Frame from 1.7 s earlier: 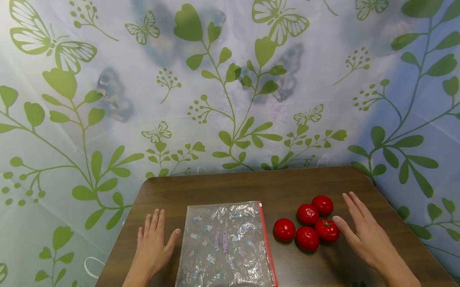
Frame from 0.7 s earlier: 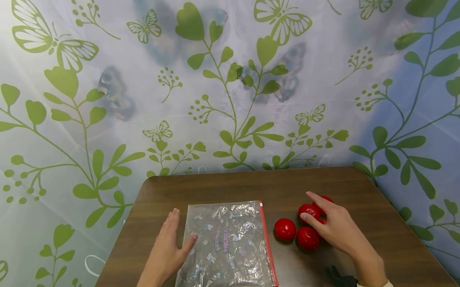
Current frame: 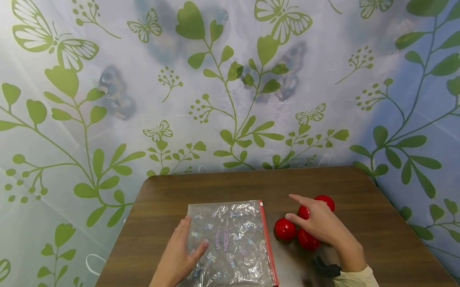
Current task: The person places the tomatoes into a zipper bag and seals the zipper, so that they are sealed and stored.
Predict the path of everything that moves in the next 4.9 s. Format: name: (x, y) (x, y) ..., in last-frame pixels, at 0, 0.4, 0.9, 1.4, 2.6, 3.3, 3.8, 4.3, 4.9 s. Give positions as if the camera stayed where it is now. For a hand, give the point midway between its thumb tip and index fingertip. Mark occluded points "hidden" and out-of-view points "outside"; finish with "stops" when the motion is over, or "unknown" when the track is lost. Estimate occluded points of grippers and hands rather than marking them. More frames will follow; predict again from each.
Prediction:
clear zipper bag with red seal: (226, 244) (226, 244) (226, 244) (225, 242) (218, 239) stops
left hand: (201, 231) (210, 242) (215, 250) (216, 255) (207, 249) stops
right hand: (292, 207) (284, 209) (278, 212) (273, 216) (268, 222) (265, 227) (264, 226) (259, 223) (259, 224)

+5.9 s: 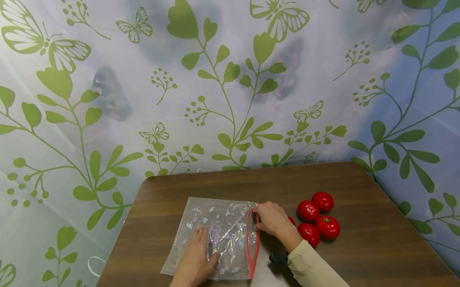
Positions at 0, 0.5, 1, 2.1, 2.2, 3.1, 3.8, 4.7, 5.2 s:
left hand: (217, 242) (241, 242) (259, 246) (256, 247) (256, 247) stops
right hand: (258, 224) (258, 223) (258, 223) (259, 218) (259, 219) (259, 224) (260, 218) (288, 208) (307, 212)

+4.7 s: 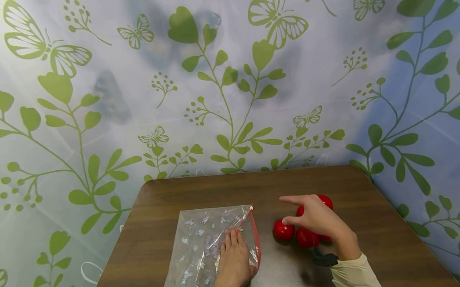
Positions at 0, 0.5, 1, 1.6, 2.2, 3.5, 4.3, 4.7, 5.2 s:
red tomato with green stem: (326, 229) (326, 229) (326, 229) (326, 229) (326, 229) (337, 227) (321, 227) (304, 225) (279, 225)
right hand: (284, 211) (303, 215) (326, 221) (344, 229) (339, 231) (347, 227) (330, 228) (312, 225) (286, 224)

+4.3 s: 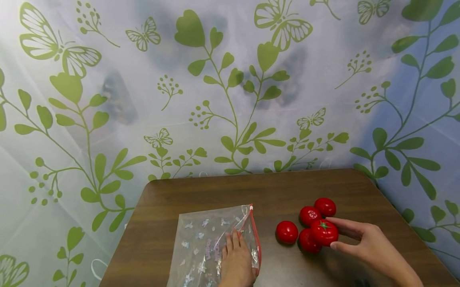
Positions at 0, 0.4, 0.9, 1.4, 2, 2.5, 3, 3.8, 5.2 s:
red tomato with green stem: (324, 232) (307, 229) (281, 229) (263, 232) (254, 237) (247, 242) (245, 241) (240, 238) (228, 241)
left hand: (252, 254) (252, 254) (251, 254) (251, 254) (250, 251) (250, 250) (250, 250) (249, 246) (247, 246)
right hand: (333, 233) (315, 230) (289, 227) (270, 232) (258, 237) (251, 243) (249, 242) (245, 241) (256, 238)

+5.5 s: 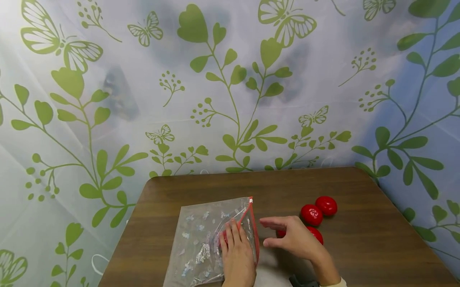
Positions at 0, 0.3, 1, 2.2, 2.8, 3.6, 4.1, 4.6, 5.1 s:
right hand: (265, 233) (275, 231) (301, 230) (326, 242) (323, 241) (318, 239) (320, 238) (326, 239) (319, 236)

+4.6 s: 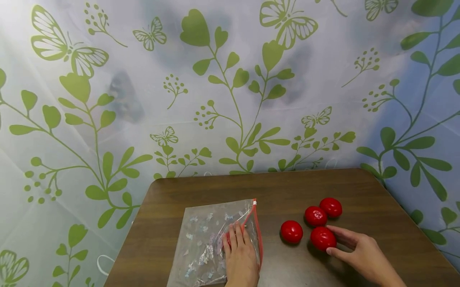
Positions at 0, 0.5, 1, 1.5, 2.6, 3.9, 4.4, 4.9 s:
plain red tomato: (323, 239) (317, 236) (300, 233) (283, 232) (260, 239) (249, 239) (249, 239) hidden
right hand: (331, 241) (323, 238) (307, 233) (289, 232) (264, 239) (251, 247) (254, 246) (250, 247)

